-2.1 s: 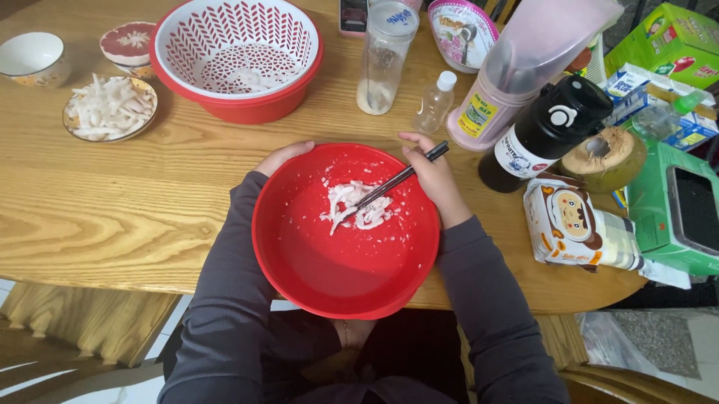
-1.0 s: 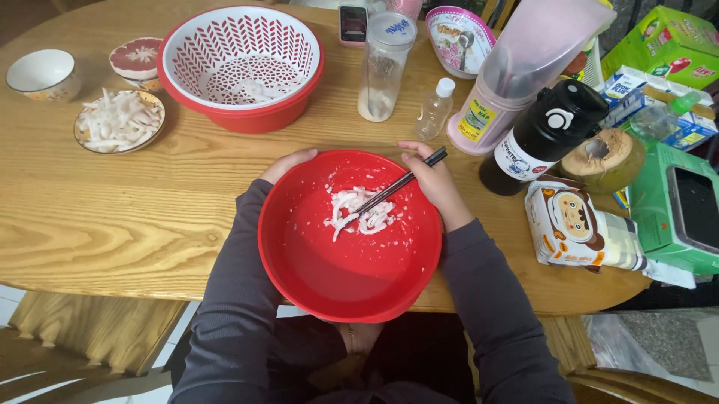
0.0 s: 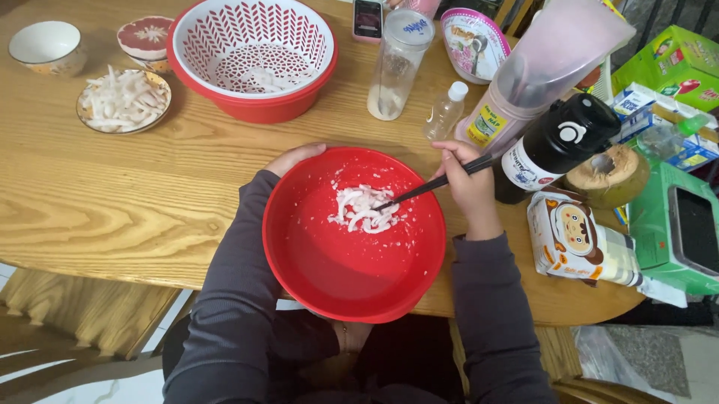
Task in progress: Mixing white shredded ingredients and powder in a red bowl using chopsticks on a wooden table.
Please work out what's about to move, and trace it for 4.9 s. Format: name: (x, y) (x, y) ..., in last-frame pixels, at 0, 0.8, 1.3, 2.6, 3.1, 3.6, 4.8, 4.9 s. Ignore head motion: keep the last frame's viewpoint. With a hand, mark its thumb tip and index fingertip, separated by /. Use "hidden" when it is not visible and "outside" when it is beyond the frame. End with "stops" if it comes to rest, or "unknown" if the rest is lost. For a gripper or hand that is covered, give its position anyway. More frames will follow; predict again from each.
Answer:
pair of black chopsticks: (434, 183) (423, 208) (420, 184) (415, 180) (426, 183) (406, 186) (402, 194) (382, 209)
right hand: (445, 154)/(431, 144) (407, 204)/(397, 190) (431, 154)/(419, 146) (432, 157)/(423, 138) (433, 165)/(422, 148) (408, 177)/(398, 157) (414, 185)/(405, 160) (390, 201)/(379, 176)

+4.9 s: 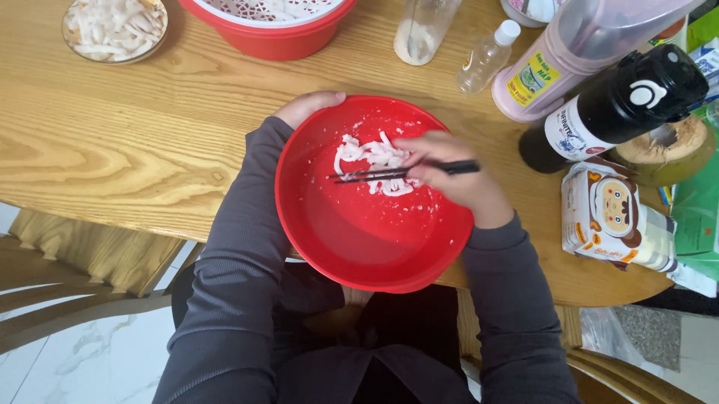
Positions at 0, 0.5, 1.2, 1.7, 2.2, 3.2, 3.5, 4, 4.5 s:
pair of black chopsticks: (404, 173) (496, 162) (464, 136) (479, 151) (443, 141) (453, 154) (496, 149) (466, 138) (438, 156)
right hand: (415, 164)/(404, 134) (501, 131)/(494, 101) (476, 114)/(480, 79) (488, 128)/(486, 97) (464, 117)/(463, 88) (463, 141)/(464, 99) (514, 126)/(521, 86) (475, 116)/(473, 89) (450, 140)/(450, 101)

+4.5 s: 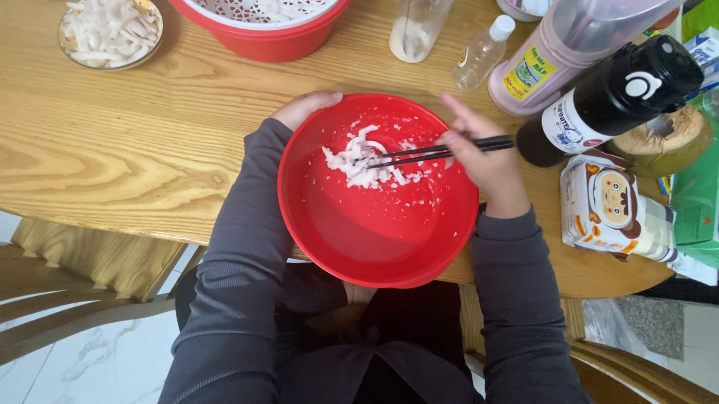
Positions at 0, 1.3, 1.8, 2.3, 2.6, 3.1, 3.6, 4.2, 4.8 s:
pair of black chopsticks: (436, 153) (409, 167) (426, 159) (445, 165) (441, 145) (456, 161) (456, 135) (451, 139) (448, 134)
pile of powder-coated white shreds: (365, 162) (370, 153) (377, 149) (381, 150) (382, 152) (383, 154) (378, 152) (382, 150) (373, 154)
right hand: (447, 136)/(447, 97) (412, 168)/(408, 142) (429, 151)/(424, 124) (451, 146)/(446, 112) (449, 138)/(448, 109) (458, 138)/(446, 132) (468, 110)/(466, 80) (463, 121)/(462, 88) (467, 109)/(461, 91)

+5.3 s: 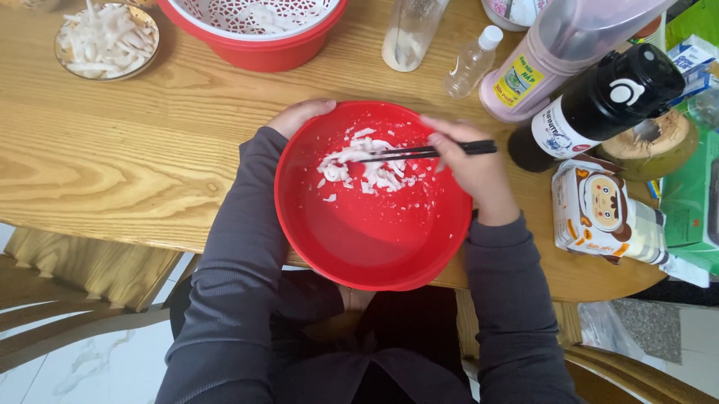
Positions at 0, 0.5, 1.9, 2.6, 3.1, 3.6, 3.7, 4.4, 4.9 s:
red plastic bowl: (373, 195) (370, 196) (371, 195) (373, 197) (366, 203) (368, 204) (368, 204) (388, 205) (385, 207)
pair of black chopsticks: (425, 153) (386, 182) (455, 159) (412, 164) (351, 194) (410, 185) (422, 168) (465, 152) (425, 167)
pile of powder-coated white shreds: (363, 164) (360, 160) (376, 161) (365, 162) (346, 160) (363, 171) (367, 172) (382, 171) (379, 175)
right hand: (436, 139)/(427, 120) (392, 187)/(384, 169) (454, 147)/(447, 136) (394, 161)/(383, 145) (339, 206)/(327, 192) (384, 172)/(374, 160) (401, 151)/(393, 140) (478, 120)/(469, 104) (431, 155)/(426, 133)

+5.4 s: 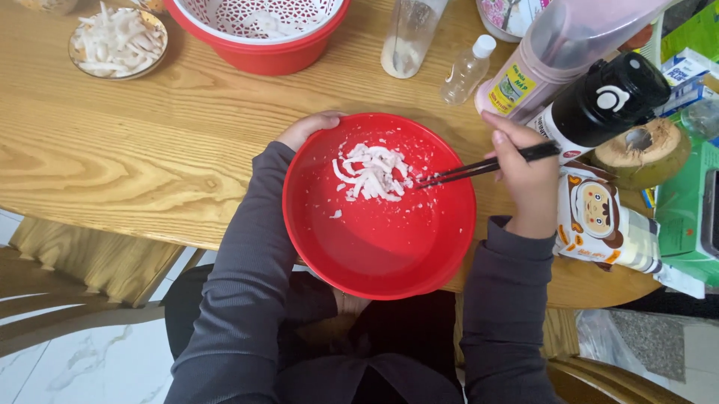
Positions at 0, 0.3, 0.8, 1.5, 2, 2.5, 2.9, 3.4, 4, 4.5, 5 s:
pair of black chopsticks: (486, 166) (449, 158) (425, 156) (473, 161) (443, 154) (434, 159) (399, 173) (428, 157) (470, 175) (443, 161) (452, 152)
pile of powder-coated white shreds: (373, 172) (369, 172) (357, 165) (369, 169) (363, 168) (369, 163) (364, 164) (368, 166) (377, 172) (370, 161) (363, 164)
right hand: (496, 132)/(487, 111) (460, 131)/(451, 113) (439, 149)/(434, 122) (483, 145)/(473, 124) (448, 139)/(441, 121) (439, 149)/(433, 126) (407, 181)/(399, 155) (433, 146)/(432, 118) (474, 156)/(464, 133) (446, 157)/(446, 130) (470, 130)/(467, 107)

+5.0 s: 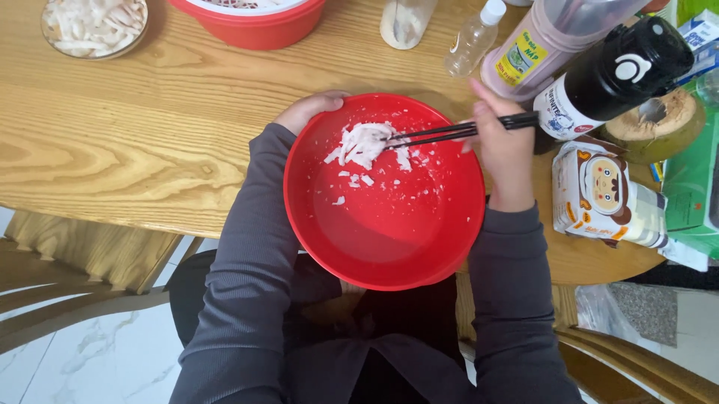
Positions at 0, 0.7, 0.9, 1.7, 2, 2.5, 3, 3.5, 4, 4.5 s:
pair of black chopsticks: (461, 131) (477, 144) (451, 155) (457, 130) (409, 151) (437, 145) (420, 142) (419, 152) (421, 144) (450, 141)
pile of powder-coated white shreds: (366, 146) (372, 155) (372, 155) (363, 151) (354, 160) (362, 157) (365, 157) (367, 155) (372, 155) (374, 159)
right hand: (480, 108)/(477, 81) (487, 127)/(477, 104) (462, 136)/(455, 113) (474, 106)/(471, 78) (423, 142)/(417, 111) (442, 135)/(438, 109) (421, 133)/(411, 118) (422, 137)/(411, 115) (422, 134)/(415, 110) (455, 123)/(442, 102)

